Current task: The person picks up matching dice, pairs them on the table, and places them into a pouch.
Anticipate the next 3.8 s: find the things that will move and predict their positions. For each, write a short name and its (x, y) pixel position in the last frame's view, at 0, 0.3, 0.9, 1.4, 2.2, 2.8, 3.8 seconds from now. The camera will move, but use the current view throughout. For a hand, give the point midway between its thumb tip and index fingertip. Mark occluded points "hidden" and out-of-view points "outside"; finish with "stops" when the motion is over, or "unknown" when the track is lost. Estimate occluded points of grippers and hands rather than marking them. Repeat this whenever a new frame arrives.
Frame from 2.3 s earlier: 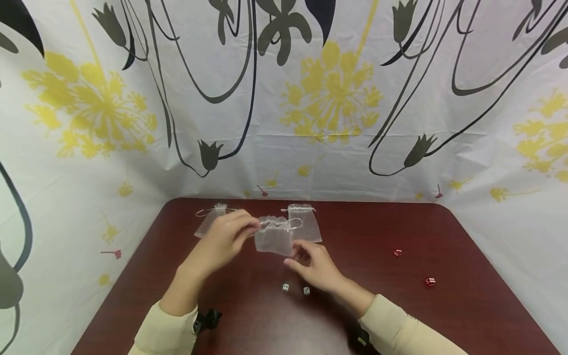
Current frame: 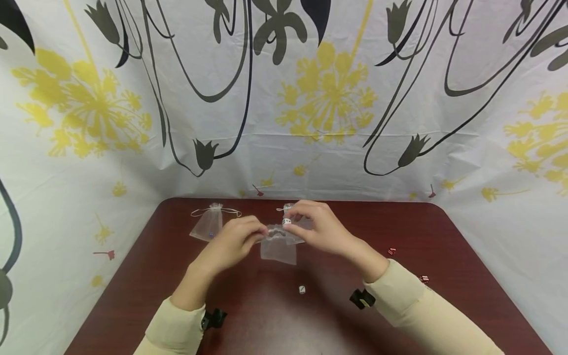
white die: (287, 222) (281, 226) (266, 262) (270, 258) (273, 258) (274, 261) (274, 265)
white die: (302, 289) (302, 289) (302, 289) (302, 289) (302, 289) (305, 294) (311, 250)
right hand: (289, 225) (283, 230) (285, 230) (305, 231) (308, 260) (305, 292) (315, 254)

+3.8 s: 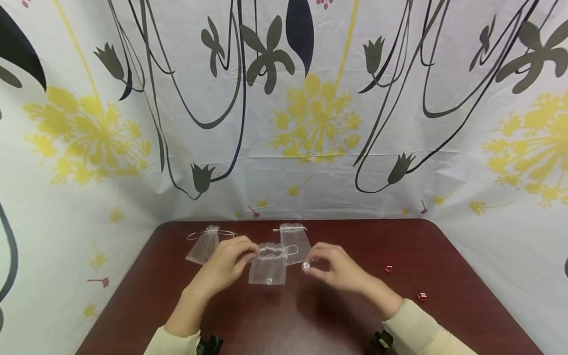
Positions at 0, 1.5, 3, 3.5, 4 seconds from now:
sheer white drawstring pouch: (269, 265) (269, 267) (263, 256) (253, 258) (248, 246)
left hand: (263, 255) (270, 254) (241, 246) (231, 241) (230, 236)
right hand: (310, 269) (289, 253) (311, 250) (293, 244) (286, 236)

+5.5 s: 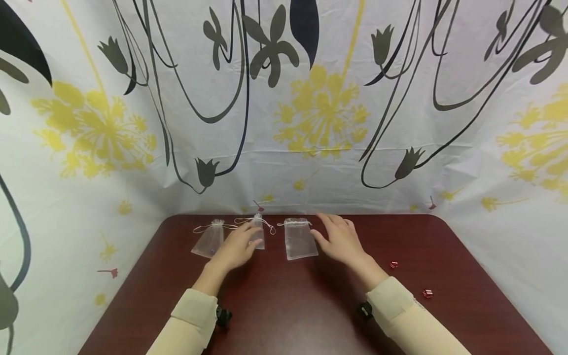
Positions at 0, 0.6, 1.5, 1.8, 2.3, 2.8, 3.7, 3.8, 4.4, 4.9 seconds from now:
red die: (394, 264) (394, 264) (394, 264) (394, 264) (394, 264) (394, 264) (393, 263) (392, 263) (393, 262) (379, 261)
left hand: (268, 234) (285, 249) (296, 263) (296, 263) (295, 263) (295, 263) (294, 263) (294, 263) (296, 268) unknown
right hand: (319, 222) (341, 234) (358, 242) (363, 242) (382, 242) (401, 245) (399, 268) (399, 268) (398, 266) (385, 263)

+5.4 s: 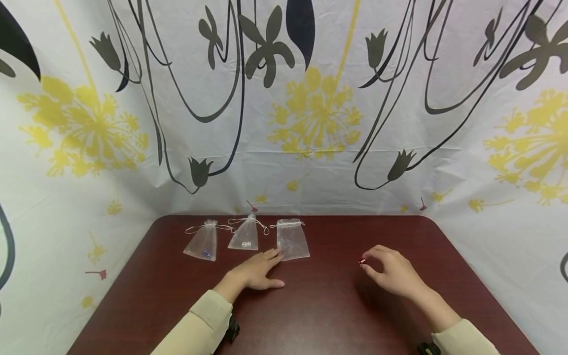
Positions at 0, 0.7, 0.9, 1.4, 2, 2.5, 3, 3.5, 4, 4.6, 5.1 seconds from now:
red die: (362, 261) (346, 265) (337, 264) (309, 261) (291, 280) (290, 305) stops
right hand: (367, 264) (350, 268) (342, 267) (314, 265) (296, 282) (295, 307) (296, 308) (308, 265) (327, 262) (378, 262) (409, 270)

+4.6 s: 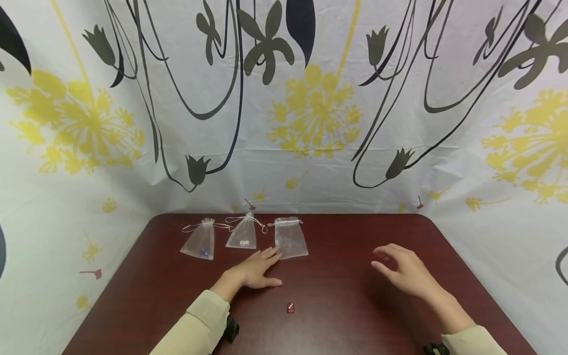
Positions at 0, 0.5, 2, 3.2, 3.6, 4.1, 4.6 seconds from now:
red die: (415, 290) (415, 290) (409, 277) (330, 286) (311, 301) stops
right hand: (376, 261) (407, 268) (411, 280) (331, 289) (313, 305) (309, 306) (313, 254)

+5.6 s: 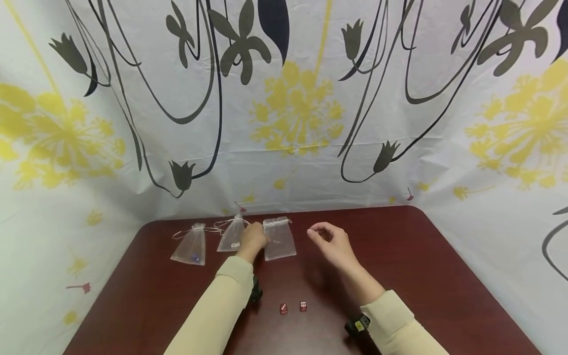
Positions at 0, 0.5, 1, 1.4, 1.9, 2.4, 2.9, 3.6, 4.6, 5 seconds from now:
sheer white drawstring pouch: (279, 239) (283, 237) (286, 239) (289, 242) (288, 248) (283, 251) (280, 256) (277, 261) (259, 250) (259, 250)
left hand: (270, 238) (272, 239) (279, 238) (281, 241) (273, 230) (280, 237) (275, 238) (275, 244) (252, 236) (251, 236)
right hand: (314, 232) (317, 233) (317, 231) (312, 227) (309, 232) (306, 238) (301, 241) (293, 245) (286, 270) (284, 285)

